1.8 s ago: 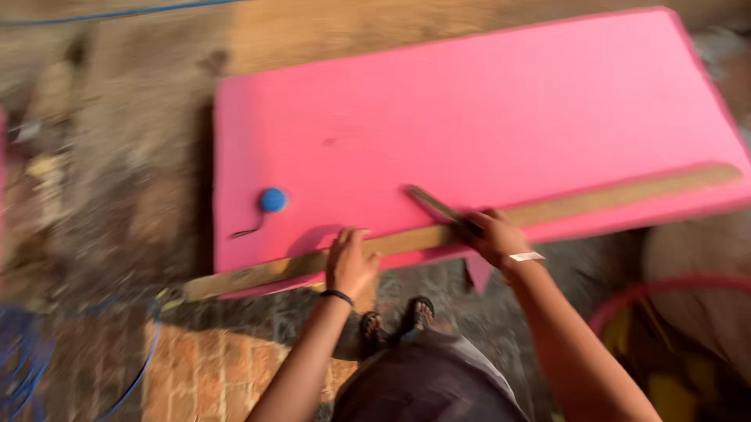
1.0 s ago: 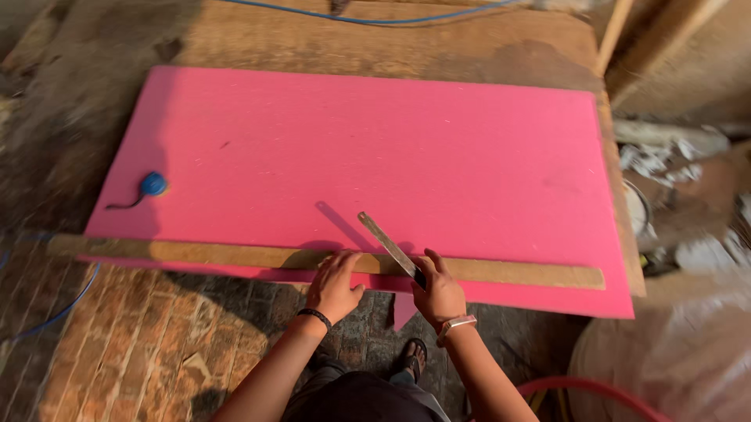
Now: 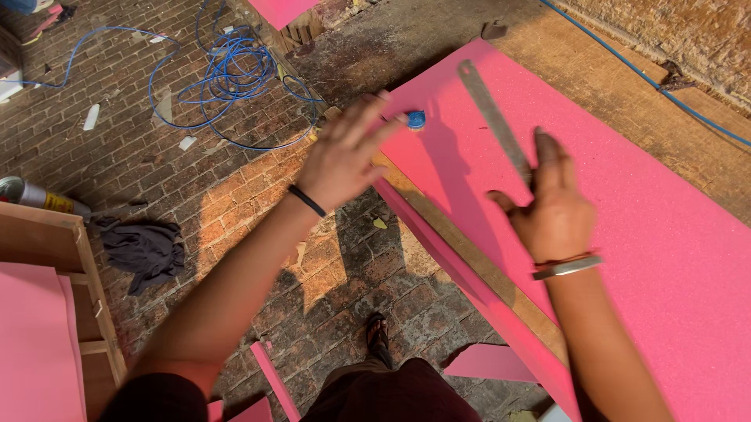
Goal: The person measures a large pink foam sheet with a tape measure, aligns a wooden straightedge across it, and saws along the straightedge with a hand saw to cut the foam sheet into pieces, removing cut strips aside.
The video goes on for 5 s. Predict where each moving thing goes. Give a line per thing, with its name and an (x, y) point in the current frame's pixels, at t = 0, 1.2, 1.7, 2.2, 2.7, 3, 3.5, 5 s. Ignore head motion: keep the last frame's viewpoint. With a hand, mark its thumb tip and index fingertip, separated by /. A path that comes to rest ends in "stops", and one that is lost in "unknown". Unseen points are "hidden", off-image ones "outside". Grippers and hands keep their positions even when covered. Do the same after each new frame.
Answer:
long wooden straightedge: (475, 260) (485, 268) (484, 268) (498, 282) (503, 292) (500, 293) (479, 266) (450, 253)
hand saw blade: (507, 141) (494, 232) (500, 250) (536, 278) (549, 310) (551, 314) (492, 266) (470, 251)
left hand: (390, 170)/(398, 112) (380, 93)/(352, 36) (333, 147)/(286, 130) (473, 295)/(478, 283) (457, 298)/(460, 288) (466, 305)/(469, 294) (387, 218)/(390, 212) (349, 153)/(343, 146)
right hand: (491, 202)/(547, 133) (469, 276)/(499, 247) (476, 293)/(501, 267) (514, 321)/(544, 304) (537, 349)/(558, 337) (541, 356)/(563, 341) (483, 302)/(504, 288) (449, 278)/(471, 273)

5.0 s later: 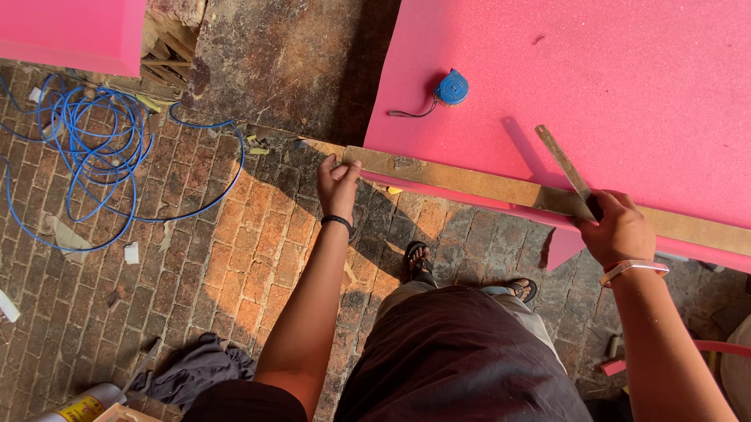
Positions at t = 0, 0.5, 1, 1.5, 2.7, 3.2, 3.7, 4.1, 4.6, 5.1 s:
long wooden straightedge: (610, 213) (608, 212) (602, 210) (599, 208) (595, 211) (592, 210) (596, 214) (595, 217) (639, 240) (694, 256)
hand saw blade: (573, 176) (580, 174) (578, 176) (577, 176) (572, 179) (567, 179) (566, 179) (565, 180) outside outside
left hand: (355, 161)/(337, 156) (402, 185)/(402, 187) (397, 180)/(399, 183) (381, 175)/(384, 179) (492, 210)/(487, 218) (472, 203)/(473, 211) (496, 212)/(494, 220) (489, 240)/(488, 243) (611, 288)/(608, 277) outside
right hand: (573, 219)/(591, 198) (574, 217)/(592, 196) (576, 218)/(594, 195) (575, 215)/(593, 194) (573, 221)/(586, 201) (568, 220)/(580, 201) (567, 221)/(580, 202) (565, 224)/(581, 205) (716, 315)/(733, 303) outside

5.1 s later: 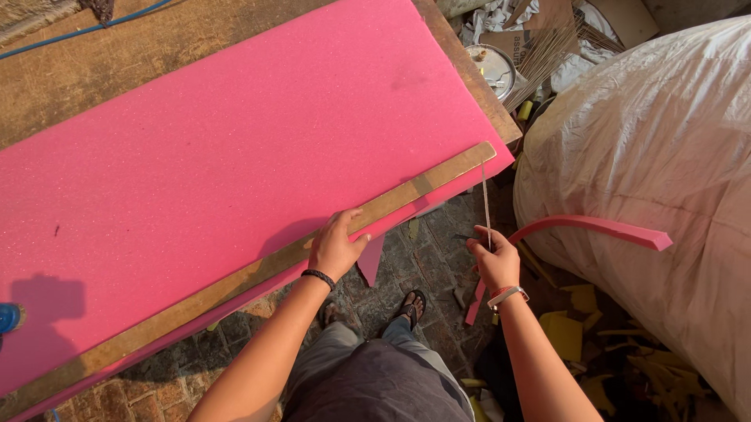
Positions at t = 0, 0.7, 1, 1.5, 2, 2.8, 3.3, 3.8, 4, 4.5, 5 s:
long wooden straightedge: (264, 268) (276, 268) (274, 258) (260, 258) (254, 263) (241, 268) (245, 266) (259, 236) stops
hand saw blade: (487, 213) (519, 133) (487, 125) (487, 124) (488, 129) (491, 132) (491, 130) (377, 157) (303, 193) (156, 272) (30, 319)
left hand: (368, 235)/(358, 211) (391, 216)/(385, 193) (387, 210)/(378, 188) (443, 201)/(433, 182) (452, 214)/(445, 190) (449, 219)/(443, 204) (443, 229)/(436, 213) (370, 268)/(357, 257) (323, 297)/(309, 289) (211, 382)/(199, 377) outside/(55, 421)
right hand: (471, 242)/(475, 230) (507, 159)/(506, 156) (486, 150)/(483, 151) (481, 146)/(478, 148) (481, 149)/(477, 151) (480, 145)/(477, 147) (482, 144)/(479, 144) (397, 186)/(392, 178) (330, 218)/(326, 214) (189, 293)/(189, 288) (59, 340)/(55, 331)

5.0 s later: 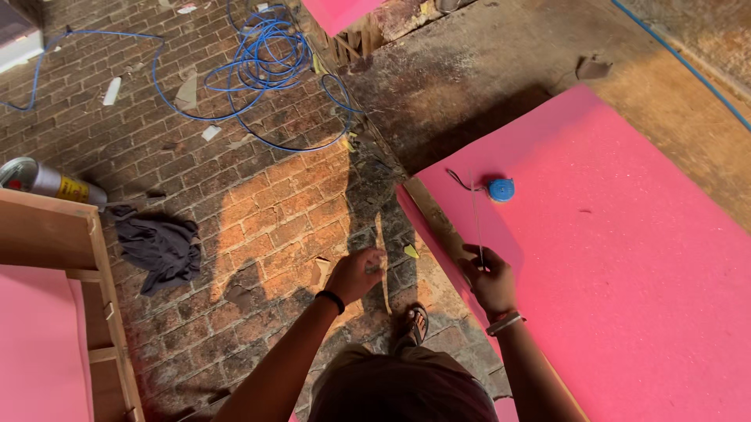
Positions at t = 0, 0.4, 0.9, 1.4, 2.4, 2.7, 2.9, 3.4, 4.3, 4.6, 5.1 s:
long wooden straightedge: (516, 328) (516, 328) outside outside outside outside outside outside outside outside outside
hand saw blade: (479, 234) (482, 243) (463, 356) (431, 305) (467, 381) (467, 380) (464, 377) outside outside outside (458, 376)
left hand: (381, 270)/(381, 253) (406, 225)/(413, 205) (408, 235)/(433, 220) (408, 232)/(430, 221) (415, 260)/(439, 247) (425, 277)/(452, 265) (423, 275)/(447, 265) (448, 333)/(477, 320) (463, 335)/(489, 324) (462, 328)/(493, 322) (433, 267)/(456, 260)
right hand: (461, 262)/(464, 249) (459, 258)/(465, 249) (443, 331)/(438, 327) (428, 267)/(423, 278) (477, 348)/(467, 349) (465, 342)/(461, 342) (460, 341)/(456, 341) outside outside (509, 420)/outside (464, 338)/(460, 352)

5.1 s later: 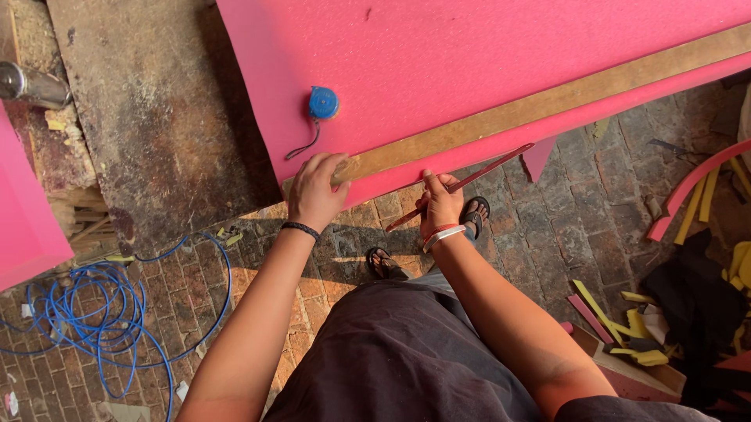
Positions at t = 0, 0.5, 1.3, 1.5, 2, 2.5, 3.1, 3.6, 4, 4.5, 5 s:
long wooden straightedge: (540, 105) (508, 113) (479, 117) (479, 117) (484, 120) (505, 111) (600, 80) outside outside stops
hand saw blade: (464, 183) (434, 191) (357, 206) (360, 211) (401, 215) (472, 188) (545, 78) outside (342, 78) outside (324, 47)
blue tape measure: (323, 103) (323, 103) (323, 103) (323, 103) (323, 103) (323, 103) (323, 101) (271, 103) (316, 92) (307, 229) (317, 215)
left hand: (348, 184)/(344, 156) (309, 202)/(302, 177) (283, 213)/(273, 187) (284, 213)/(273, 189) (312, 203)/(297, 173) (323, 191)/(307, 163) (340, 114)/(319, 93) (266, 112)/(263, 95) (318, 74)/(317, 83) (316, 228)/(327, 234) (322, 213)/(332, 215)
right hand: (428, 168)/(442, 175) (407, 170)/(413, 179) (317, 198)/(339, 202) (330, 196)/(338, 202) (378, 208)/(384, 215) (443, 190)/(447, 200) (555, 119)/(561, 70) outside (348, 94)/(351, 100) outside (317, 41)/(312, 69)

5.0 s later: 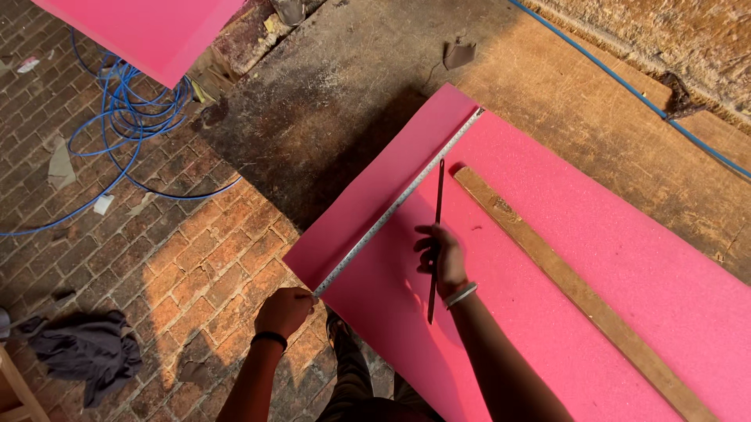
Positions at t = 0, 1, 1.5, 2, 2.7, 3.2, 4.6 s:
long wooden straightedge: (581, 293) (581, 293) (581, 293) (581, 293) (581, 293) (581, 293) (448, 416)
hand saw blade: (437, 234) (373, 331) (376, 331) (377, 328) (380, 331) (529, 263) (419, 389)
blue tape measure: (304, 302) (316, 286) (318, 285) (318, 282) (319, 283) (316, 254) (314, 204)
left hand: (310, 298)/(314, 304) (319, 283)/(323, 282) (318, 283)/(326, 281) (318, 281)/(326, 282) (319, 282)/(325, 285) (319, 249)/(324, 255) (333, 250)/(332, 240)
right hand: (437, 229)/(416, 231) (373, 331)/(363, 314) (378, 330)/(367, 309) (380, 327)/(370, 307) (382, 331)/(371, 311) (524, 279)/(527, 268) (411, 383)/(425, 365)

